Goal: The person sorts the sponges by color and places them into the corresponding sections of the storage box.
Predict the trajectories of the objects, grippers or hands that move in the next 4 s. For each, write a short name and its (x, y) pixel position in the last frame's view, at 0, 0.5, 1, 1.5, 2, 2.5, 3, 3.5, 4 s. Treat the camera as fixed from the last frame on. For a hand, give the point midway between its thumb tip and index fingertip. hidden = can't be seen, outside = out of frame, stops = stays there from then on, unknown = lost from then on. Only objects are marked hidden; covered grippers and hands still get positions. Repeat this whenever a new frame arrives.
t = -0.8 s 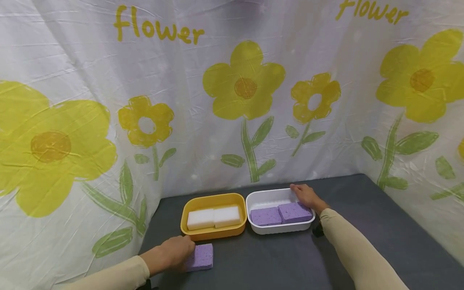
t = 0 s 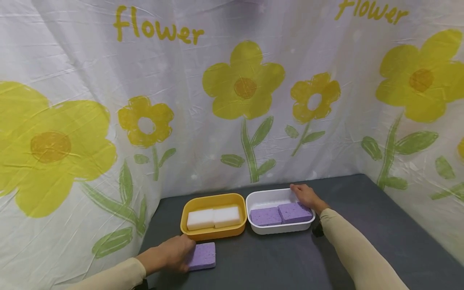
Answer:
purple sponge: (202, 256) (214, 253) (222, 245) (231, 237) (242, 220) (255, 211) (264, 213) (268, 213) hidden
left hand: (186, 261) (201, 256) (210, 249) (218, 240) (232, 223) (243, 212) (251, 215) (254, 216) unknown

